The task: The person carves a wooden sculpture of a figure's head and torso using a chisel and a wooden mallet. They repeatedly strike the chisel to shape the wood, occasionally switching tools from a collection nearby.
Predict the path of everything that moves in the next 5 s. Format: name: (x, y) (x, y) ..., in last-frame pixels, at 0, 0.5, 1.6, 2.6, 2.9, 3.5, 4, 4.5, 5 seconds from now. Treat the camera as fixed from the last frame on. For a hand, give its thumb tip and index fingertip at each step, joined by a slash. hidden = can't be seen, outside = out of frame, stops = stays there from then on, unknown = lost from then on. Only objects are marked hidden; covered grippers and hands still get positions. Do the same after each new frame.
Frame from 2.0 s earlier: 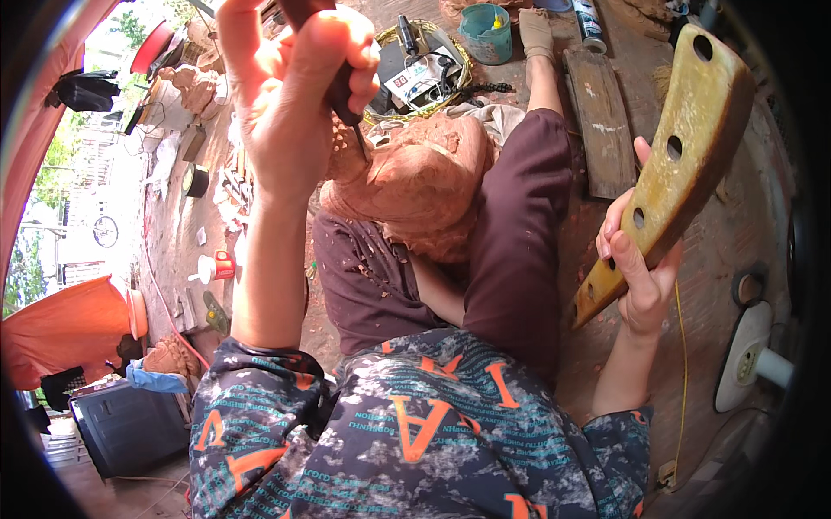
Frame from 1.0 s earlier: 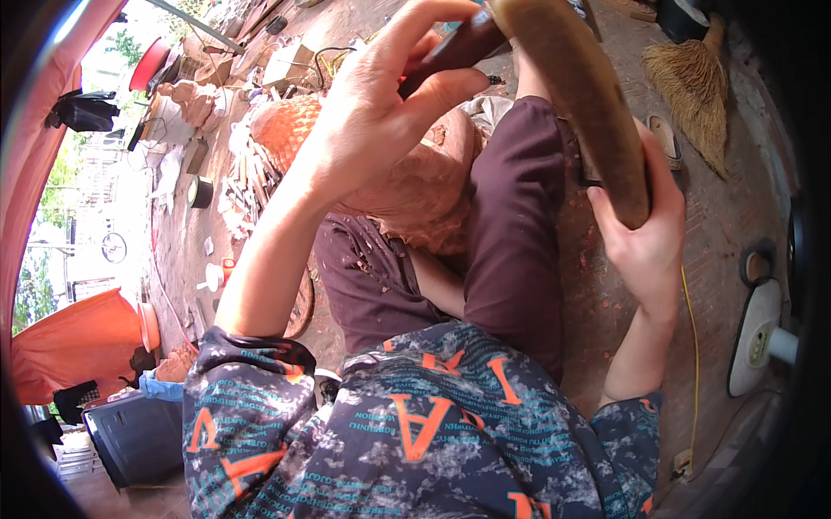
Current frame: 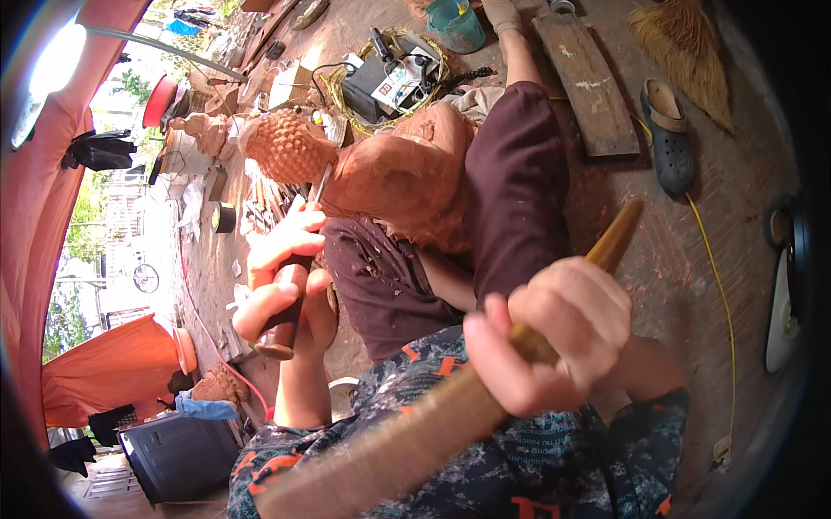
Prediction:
flat wooden mallet with holes: (461, 409) (450, 334) (415, 375) (364, 356) (375, 338) (403, 404) (423, 403) (430, 379) (489, 294)
chisel with dark wooden handle: (296, 266) (312, 252) (266, 238) (281, 242) (269, 240) (264, 238) (283, 237) (269, 244) (282, 212)
left hand: (323, 278)/(282, 283) (338, 257)/(291, 266) (268, 309)/(226, 300) (295, 306)/(307, 288) (270, 312)/(276, 285) (233, 302)/(263, 287) (274, 287)/(287, 266) (191, 340)/(237, 304) (277, 199)/(271, 191)
right hand: (490, 305)/(463, 319) (505, 292)/(489, 285) (448, 307)/(417, 302) (443, 287)/(368, 328) (447, 281)/(380, 285) (405, 326)/(354, 352) (469, 281)/(406, 304) (472, 310)/(434, 316) (511, 300)/(481, 266)

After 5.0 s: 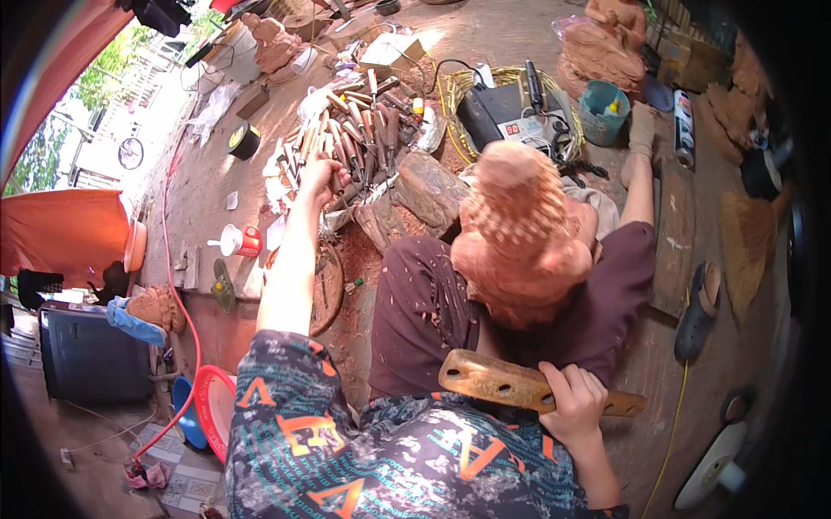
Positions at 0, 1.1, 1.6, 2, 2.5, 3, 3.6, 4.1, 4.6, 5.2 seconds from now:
flat wooden mallet with holes: (535, 389) (542, 387) (547, 380) (546, 378) (542, 379) (521, 402) (550, 483) (577, 496) (580, 489) (605, 357)
chisel with reddish-brown handle: hidden hidden hidden hidden (350, 195) (343, 221) (482, 349) (475, 337) (465, 334) (467, 405)
left hand: (337, 163)/(333, 150) (404, 157)/(394, 160) (411, 146)/(404, 160) (344, 177)/(333, 174) (350, 175)/(353, 176) (325, 226)/(341, 186) (509, 351)/(493, 340) (512, 340)/(480, 312) (502, 340)/(465, 314) (519, 437)/(494, 386)
right hand: (547, 400)/(544, 366) (550, 395)/(555, 361) (550, 391)/(557, 357) (549, 388)/(557, 355) (549, 386)/(554, 354) (535, 407)/(535, 372) (575, 435)/(572, 444) (610, 421)/(590, 442) (585, 455)/(559, 470) (578, 398)/(607, 370)

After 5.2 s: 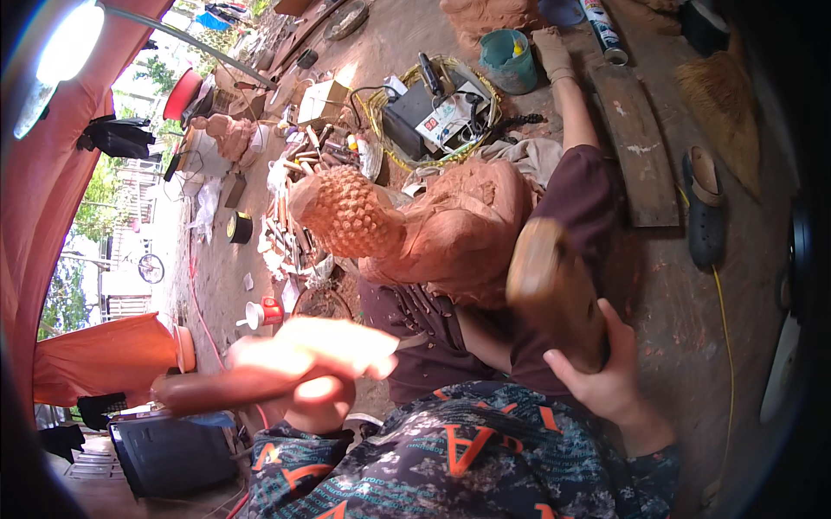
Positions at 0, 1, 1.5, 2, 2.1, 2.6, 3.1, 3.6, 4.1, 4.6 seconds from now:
flat wooden mallet with holes: (565, 305) (574, 271) (696, 204) (660, 148) (677, 154) (688, 187) (694, 178) (677, 194) (678, 226) (652, 283)
chisel with reddish-brown handle: (286, 374) (397, 113) (464, 115) (526, 160) (499, 243) (446, 79) (454, 82) (515, 213) (454, 105) (495, 317)
left hand: (361, 405)/(322, 362) (457, 103)/(407, 19) (571, 116)/(518, 37) (563, 201)/(575, 137) (556, 248)/(588, 211) (506, 49)/(478, 9) (496, 66)/(505, 24) (594, 194)/(604, 129) (517, 102)/(485, 30) (560, 334)/(579, 298)
right hand: (551, 357)/(570, 318) (559, 334)/(576, 295) (672, 233)/(674, 158) (645, 202)/(664, 150) (644, 212)/(662, 166) (644, 226)/(659, 189) (644, 214)/(659, 183) (643, 239)/(661, 190) (635, 263)/(655, 229) (616, 309)/(634, 249)

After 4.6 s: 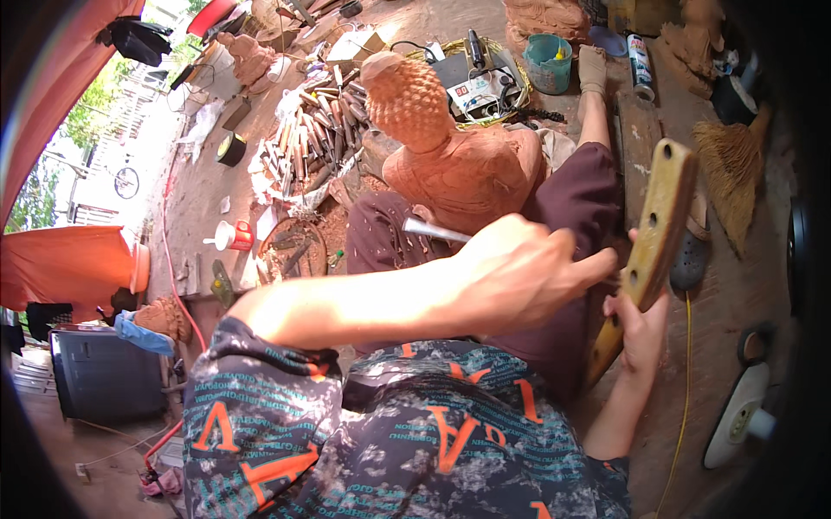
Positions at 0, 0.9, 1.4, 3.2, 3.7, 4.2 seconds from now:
flat wooden mallet with holes: (645, 266) (607, 296) (714, 202) (597, 259) (594, 275) (597, 268)
chisel with reddish-brown handle: (506, 253) (570, 149) (552, 101) (309, 164) hidden hidden
left hand: (566, 283)/(590, 250) (639, 168)/(642, 119) (610, 81)/(593, 24) (318, 167)/(315, 151) (306, 166)/(309, 163) (321, 182)/(317, 178)
right hand: (611, 282)/(632, 235) (583, 298)/(599, 266) (702, 183)/(706, 143) (568, 286)/(582, 255) (569, 282)/(583, 252) (577, 276)/(587, 243)

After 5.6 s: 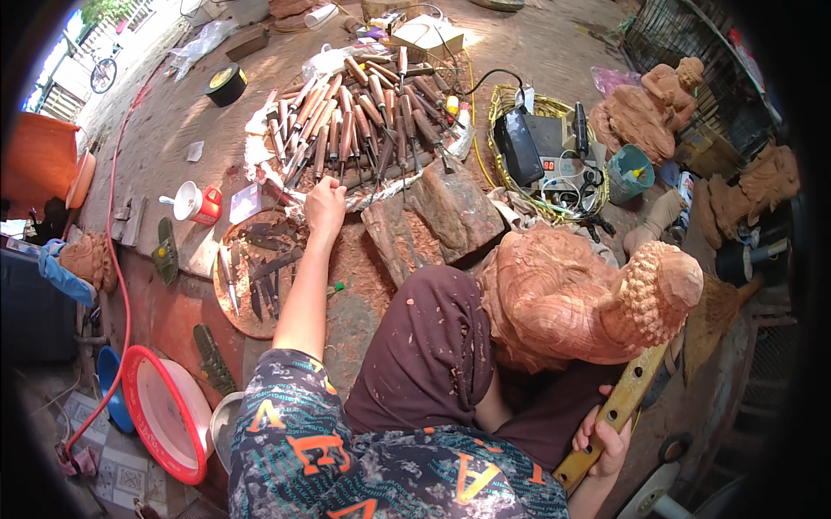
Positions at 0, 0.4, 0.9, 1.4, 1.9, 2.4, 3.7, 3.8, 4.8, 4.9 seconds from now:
flat wooden mallet with holes: (615, 415) (617, 409) (618, 408) (620, 409) (623, 406) (616, 411) (615, 415) (611, 416) (606, 405) (593, 426)
chisel with dark brown handle: hidden hidden hidden hidden hidden hidden (264, 154) (260, 148) (621, 335) (666, 419)
left hand: (342, 187)/(336, 185) (344, 190)/(334, 181) (346, 191)/(337, 174) (350, 201)/(349, 184) (349, 201)/(349, 185) (358, 190)/(361, 186) (268, 158)/(269, 157) (274, 161)/(272, 161) (606, 416)/(627, 270) (652, 438)/(704, 405)

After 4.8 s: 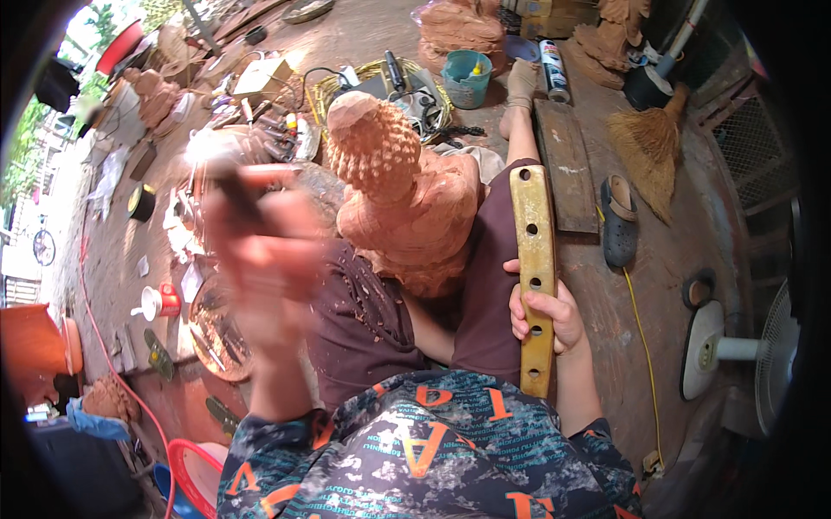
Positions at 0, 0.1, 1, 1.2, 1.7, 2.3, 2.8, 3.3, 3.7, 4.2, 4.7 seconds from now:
flat wooden mallet with holes: (535, 279) (538, 307) (601, 199) (596, 192) (589, 177) (586, 167) (598, 159) (609, 167) (595, 161) (596, 163) (607, 161)
chisel with dark brown handle: (240, 195) (551, 246) (482, 130) (479, 129) (478, 129) (477, 131) (477, 137) (488, 130) (483, 133) (486, 132) (497, 134)
left hand: (266, 250)/(267, 156) (562, 278)/(590, 200) (527, 113)/(522, 77) (518, 106)/(514, 75) (515, 107)/(514, 77) (513, 110)/(511, 79) (514, 115)/(516, 77) (527, 110)/(527, 73) (525, 111)/(522, 76) (524, 113)/(522, 77) (528, 119)/(538, 76)
right hand: (529, 295)/(510, 264) (532, 294)/(514, 267) (591, 176)/(582, 155) (572, 183)/(573, 152) (566, 183)/(574, 171) (568, 181)/(569, 152) (576, 173)/(580, 132) (584, 161)/(588, 118) (576, 181)/(583, 146) (577, 184)/(579, 142) (585, 189)/(590, 146)

